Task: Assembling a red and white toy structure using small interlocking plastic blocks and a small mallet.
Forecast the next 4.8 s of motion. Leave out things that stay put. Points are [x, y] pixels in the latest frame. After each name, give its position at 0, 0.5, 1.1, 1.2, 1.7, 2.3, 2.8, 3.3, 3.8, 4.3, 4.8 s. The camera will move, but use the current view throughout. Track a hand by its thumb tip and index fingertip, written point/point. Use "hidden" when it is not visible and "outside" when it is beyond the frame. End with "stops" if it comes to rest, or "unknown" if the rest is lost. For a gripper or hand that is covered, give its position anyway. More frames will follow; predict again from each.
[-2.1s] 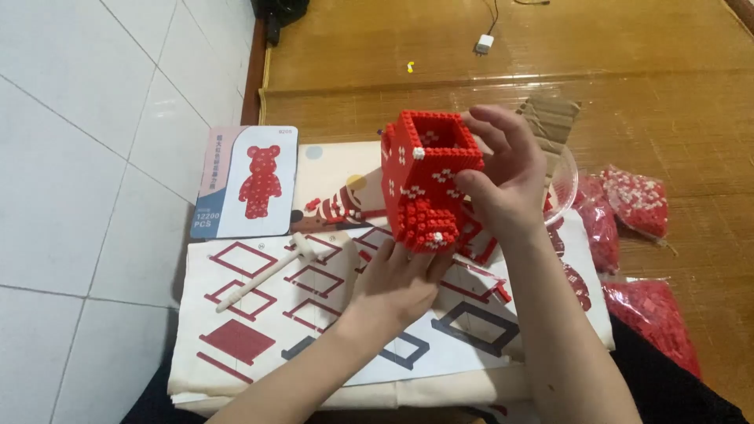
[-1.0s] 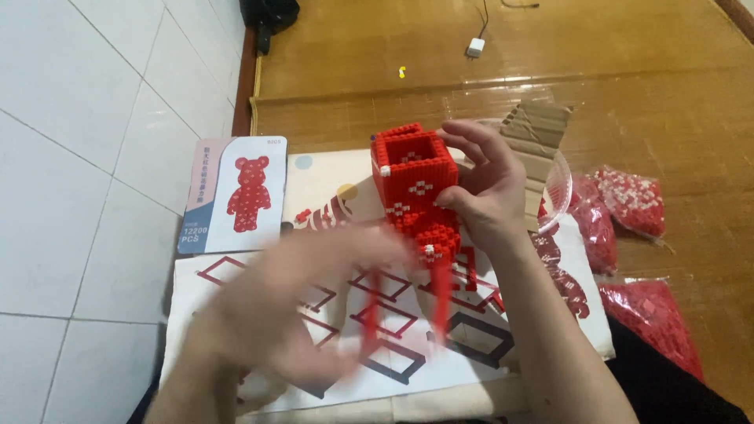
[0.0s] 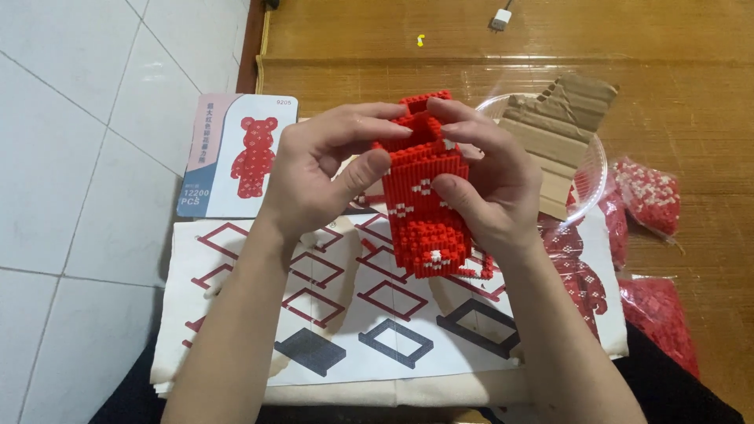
red block bear leg with white flowers: [424, 206] [423, 209] [425, 215] [427, 215] [440, 208] [447, 231] [445, 242] [440, 222] [443, 239] [436, 244] [485, 284]
red rectangular block frame: [409, 138] [412, 135] [414, 142] [415, 143] [435, 143] [441, 139] [448, 158] [430, 146] [444, 147] [441, 177] [478, 242]
left hand: [390, 162]/[404, 137] [386, 160]/[403, 133] [385, 169]/[400, 151] [388, 175]/[402, 154] [412, 220]/[409, 143] [441, 300]/[417, 147] [438, 310]/[433, 154] [454, 251]/[447, 131] [431, 302]/[422, 132] [441, 281]/[410, 187] [431, 365]/[445, 273]
right hand: [436, 185]/[450, 136] [433, 185]/[443, 126] [437, 186]/[441, 146] [438, 185]/[444, 147] [453, 180]/[460, 142] [534, 367]/[462, 116] [436, 294]/[465, 151] [442, 190]/[487, 135] [447, 187]/[488, 134] [558, 356]/[520, 125] [494, 314]/[450, 197]

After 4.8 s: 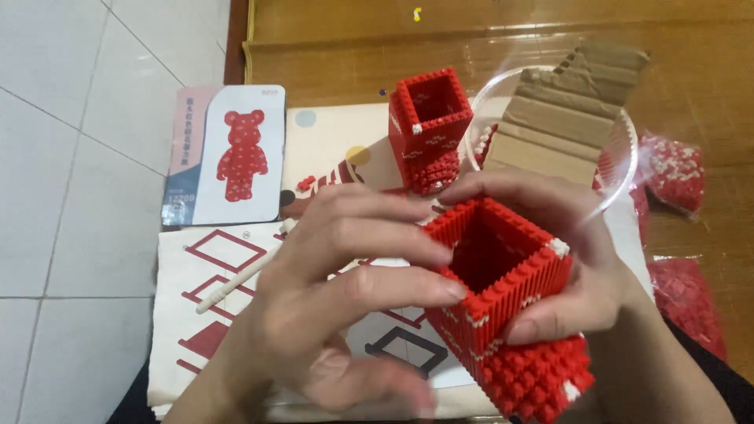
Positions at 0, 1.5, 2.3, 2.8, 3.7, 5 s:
red block bear leg with white flowers: [504, 306] [453, 300] [440, 275] [438, 283] [431, 267] [417, 270]
red rectangular block frame: [492, 253] [445, 235] [446, 221] [448, 227] [407, 238] [448, 245]
left hand: [443, 419]/[454, 295] [397, 279]/[406, 255] [424, 244]/[415, 244] [422, 251]/[419, 249] [403, 276]/[393, 229] [417, 247]/[417, 233]
right hand: [515, 338]/[454, 196] [454, 292]/[449, 254] [430, 266]/[447, 252] [422, 260]/[436, 248] [419, 281]/[438, 184] [436, 249]/[452, 231]

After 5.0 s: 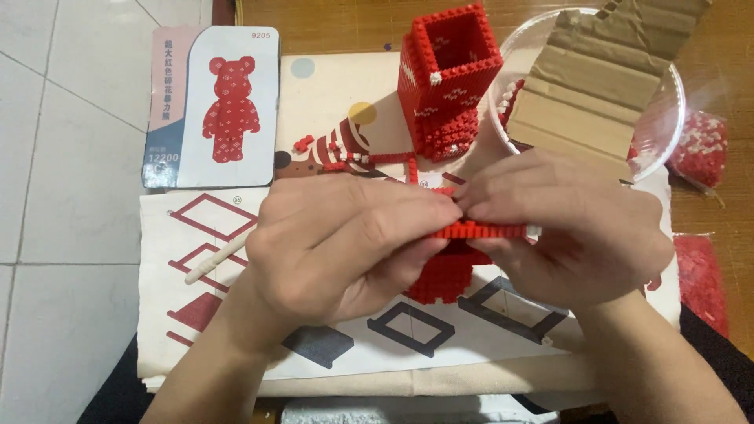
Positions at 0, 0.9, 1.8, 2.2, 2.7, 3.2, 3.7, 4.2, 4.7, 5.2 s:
red block bear leg with white flowers: [444, 259] [444, 259] [444, 259] [444, 259] [444, 259] [444, 259] [444, 259] [444, 259] [444, 259] [438, 243]
red rectangular block frame: [483, 226] [512, 264] [521, 245] [515, 220] [505, 191] [519, 214] [464, 303] [472, 247] [458, 225] [443, 225]
small red block piece: hidden hidden hidden hidden hidden [441, 205] [436, 205] [371, 204] [372, 221] [372, 221]
left hand: [448, 229]/[448, 212] [487, 275]/[468, 252] [464, 267]/[465, 245] [464, 240]/[461, 211] [450, 229]/[445, 194] [443, 235]/[445, 186] [444, 226]/[431, 206] [360, 206]/[371, 175] [428, 279]/[433, 187] [413, 274]/[420, 185]
right hand: [461, 227]/[485, 208] [525, 264]/[537, 235] [530, 249]/[549, 219] [510, 227]/[527, 193] [494, 215]/[534, 110] [480, 236]/[522, 220] [464, 313]/[455, 293] [457, 227]/[464, 225] [439, 214]/[439, 209] [518, 242]/[460, 168]

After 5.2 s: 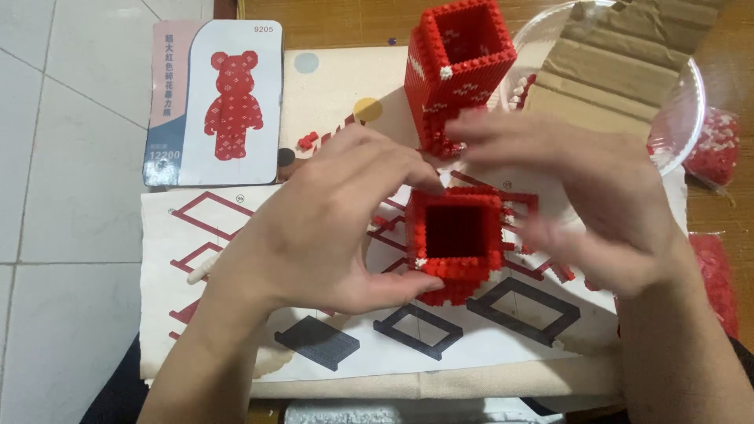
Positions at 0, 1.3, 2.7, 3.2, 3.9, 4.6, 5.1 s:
red block bear leg with white flowers: [454, 245] [448, 254] [473, 251] [476, 230] [476, 230] [476, 230] [455, 265]
red rectangular block frame: [457, 226] [462, 233] [486, 236] [510, 304] [548, 261] [454, 257] [464, 241]
left hand: [425, 276]/[434, 184] [421, 218]/[431, 196] [470, 288]/[479, 269] [495, 315]/[496, 303] [498, 308]/[497, 302] [356, 166]/[366, 163] [414, 258]/[425, 199]
right hand: [535, 244]/[475, 168] [494, 287]/[478, 228] [499, 288]/[504, 260] [512, 314]/[522, 304] [554, 256]/[555, 228] [481, 328]/[481, 293] [471, 300]/[490, 255]

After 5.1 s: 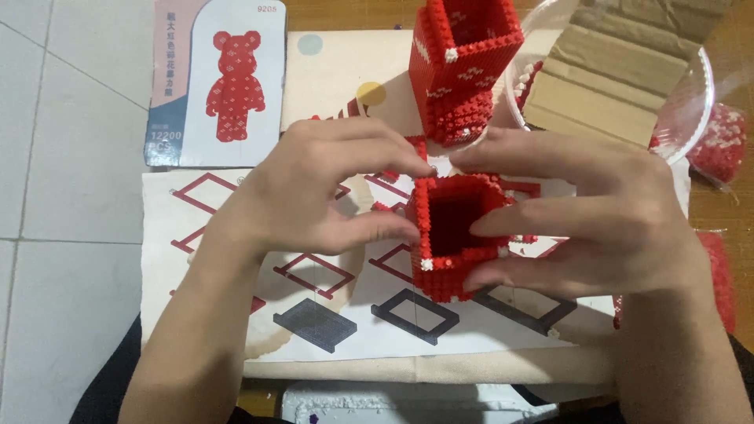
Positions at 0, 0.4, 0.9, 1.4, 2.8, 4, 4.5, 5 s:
left hand: [412, 238]/[425, 179] [404, 243]/[432, 185] [401, 320]/[439, 163] [397, 270]/[433, 143] [321, 211]/[335, 196] [369, 166]/[389, 155] [402, 264]/[426, 256] [412, 275]/[432, 272]
right hand: [469, 280]/[488, 235] [503, 277]/[487, 219] [505, 265]/[495, 174] [492, 262]/[487, 212] [447, 300]/[411, 196] [454, 275]/[439, 198] [461, 259]/[481, 242] [456, 260]/[475, 241]

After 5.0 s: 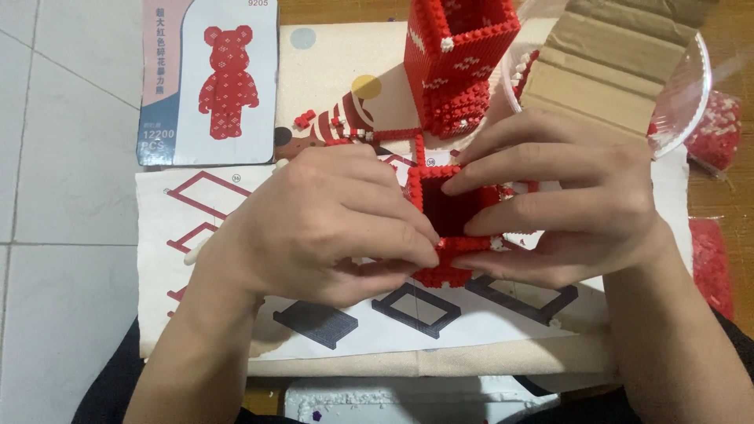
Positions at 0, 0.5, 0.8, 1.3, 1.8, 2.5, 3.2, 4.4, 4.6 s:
red block bear leg with white flowers: [451, 230] [453, 229] [458, 223] [466, 281] [484, 300] [473, 294] [498, 262] [730, 156] [644, 178]
red rectangular block frame: [455, 208] [456, 204] [465, 196] [470, 216] [484, 228] [456, 234] [485, 205] [669, 85] [712, 57]
left hand: [409, 268]/[429, 264] [420, 256]/[431, 251] [416, 270]/[434, 244] [442, 296]/[451, 248] [470, 309]/[483, 264] [438, 270]/[450, 261] [460, 247]/[469, 239] [515, 218]/[527, 209] [492, 225]/[508, 220]
right hand: [454, 252]/[473, 231] [458, 257]/[465, 229] [469, 251]/[473, 223] [489, 268]/[483, 241] [511, 277]/[493, 246] [480, 278]/[470, 254] [488, 235]/[487, 220] [716, 69]/[677, 73] outside/[713, 83]

